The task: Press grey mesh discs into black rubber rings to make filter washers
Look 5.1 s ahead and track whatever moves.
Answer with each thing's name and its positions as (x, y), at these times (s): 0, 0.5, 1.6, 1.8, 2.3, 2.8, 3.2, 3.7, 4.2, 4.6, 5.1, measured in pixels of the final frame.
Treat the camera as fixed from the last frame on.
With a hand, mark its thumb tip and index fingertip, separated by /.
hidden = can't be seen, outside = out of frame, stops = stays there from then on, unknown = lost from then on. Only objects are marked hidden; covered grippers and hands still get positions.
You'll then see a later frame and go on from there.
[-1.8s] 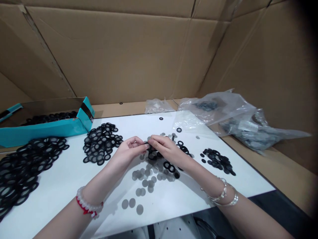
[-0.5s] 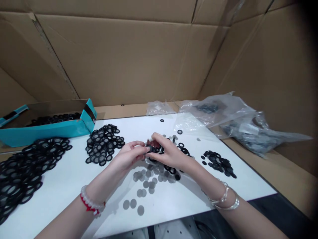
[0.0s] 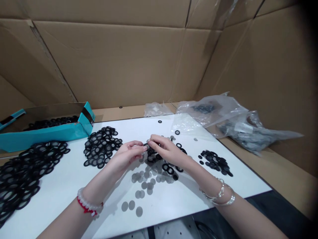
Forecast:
black rubber ring: hidden hidden (151, 152) (148, 150) (145, 141) (141, 144) (143, 147) (142, 144) (142, 140) (144, 143) (144, 145)
grey mesh disc: hidden hidden hidden (163, 164) (147, 138) (142, 141) (143, 146) (142, 144) (143, 140) (144, 143) (144, 145)
left hand: (149, 147)/(143, 145) (148, 146)/(143, 145) (149, 154)/(151, 149) (147, 150)/(150, 150) (147, 143)/(144, 143) (144, 147)/(141, 144) (146, 150)/(143, 144) (147, 147)/(142, 143) (143, 142)/(139, 141) (147, 144)/(144, 142) (147, 145)/(141, 144)
right hand: (149, 142)/(156, 150) (147, 147)/(152, 149) (166, 171)/(163, 174) (167, 167)/(167, 173) (147, 143)/(148, 144) (142, 142)/(145, 145) (143, 143)/(150, 150) (143, 142)/(150, 148) (144, 141)/(150, 146) (146, 139)/(154, 146) (145, 141)/(153, 149)

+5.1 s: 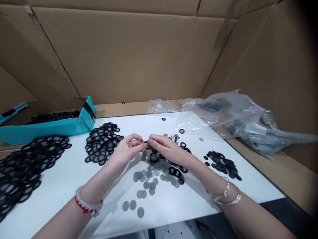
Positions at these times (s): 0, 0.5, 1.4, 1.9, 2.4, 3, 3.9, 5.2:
black rubber ring: (147, 144) (148, 146) (146, 145) (130, 142) (127, 146) stops
grey mesh disc: (147, 144) (148, 146) (146, 145) (130, 142) (127, 146) stops
black rubber ring: hidden hidden hidden hidden hidden (153, 158) (148, 142) (146, 141)
left hand: (150, 144)/(144, 143) (152, 147)/(146, 144) (149, 144)/(142, 140) (133, 143)/(131, 143) (151, 160)/(153, 156) (153, 162)/(154, 153) (151, 146)/(150, 140) (148, 142)/(143, 139)
right hand: (148, 140)/(156, 149) (147, 140)/(157, 148) (148, 143)/(153, 148) (151, 158)/(154, 150) (157, 157)/(156, 157) (155, 142)/(155, 146) (149, 142)/(152, 144) (148, 140)/(155, 146)

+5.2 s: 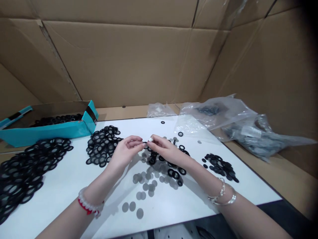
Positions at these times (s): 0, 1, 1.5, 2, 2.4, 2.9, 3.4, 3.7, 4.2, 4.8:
black rubber ring: (146, 143) (146, 144) (146, 145) (145, 145) (122, 141) hidden hidden hidden hidden hidden
grey mesh disc: (147, 143) (147, 144) (146, 145) (145, 145) (122, 141) hidden hidden hidden hidden hidden
black rubber ring: hidden hidden hidden hidden (150, 148) (150, 148) (151, 149) (147, 143) (146, 146) (145, 142)
grey mesh disc: hidden hidden hidden hidden hidden (152, 141) (152, 137) (149, 139) (148, 144) (145, 142)
left hand: (147, 144)/(143, 142) (149, 147)/(145, 143) (149, 149)/(146, 143) (148, 147)/(146, 144) (126, 145)/(126, 143) (148, 156)/(149, 154) (152, 155)/(151, 156) (149, 144)/(145, 144) (150, 149)/(145, 144) (145, 142)/(141, 141)
right hand: (147, 142)/(154, 148) (148, 142)/(156, 149) (148, 144)/(156, 150) (147, 149)/(151, 150) (154, 166)/(156, 160) (154, 142)/(155, 145) (154, 140)/(153, 142) (150, 143)/(149, 145) (148, 144)/(151, 149) (147, 144)/(150, 147)

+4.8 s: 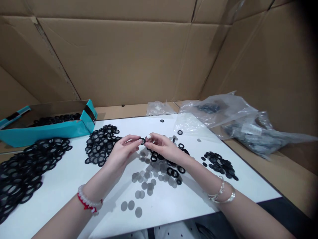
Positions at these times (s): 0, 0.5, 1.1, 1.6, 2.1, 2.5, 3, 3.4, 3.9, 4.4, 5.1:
black rubber ring: (143, 141) (145, 143) (144, 142) (144, 142) (145, 144) (146, 144) (145, 144) (146, 146) (144, 143) (147, 145) hidden
left hand: (143, 141)/(140, 140) (147, 143)/(140, 141) (146, 143)/(141, 142) (146, 142)/(142, 140) (149, 144)/(141, 144) (148, 145)/(144, 142) (149, 146)/(144, 143) (149, 147)/(145, 144) (146, 144)/(140, 141) (149, 147)/(146, 145) (143, 153)/(148, 151)
right hand: (146, 142)/(149, 146) (146, 140)/(153, 146) (146, 141)/(152, 146) (146, 141)/(153, 147) (147, 141)/(155, 148) (148, 139)/(157, 147) (146, 141)/(155, 148) (147, 139)/(154, 147) (146, 142)/(153, 150) (144, 152)/(151, 148) (157, 164)/(153, 161)

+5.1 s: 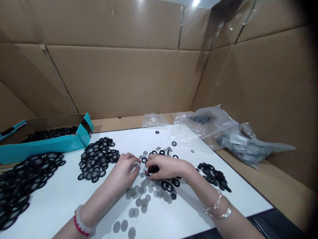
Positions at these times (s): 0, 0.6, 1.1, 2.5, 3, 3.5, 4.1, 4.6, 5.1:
black rubber ring: hidden (152, 170) (150, 175) (139, 157) stops
grey mesh disc: hidden hidden (158, 171) (140, 156) stops
left hand: (138, 166)/(143, 164) (148, 172)/(155, 169) (148, 173)/(150, 175) (140, 158)/(137, 154) (141, 158)/(138, 154) (139, 154)/(137, 151) (142, 156)/(136, 157) (142, 159)/(134, 161) (142, 158)/(138, 159)
right hand: (152, 178)/(148, 175) (158, 176)/(161, 178) (160, 173)/(165, 180) (142, 155)/(147, 161) stops

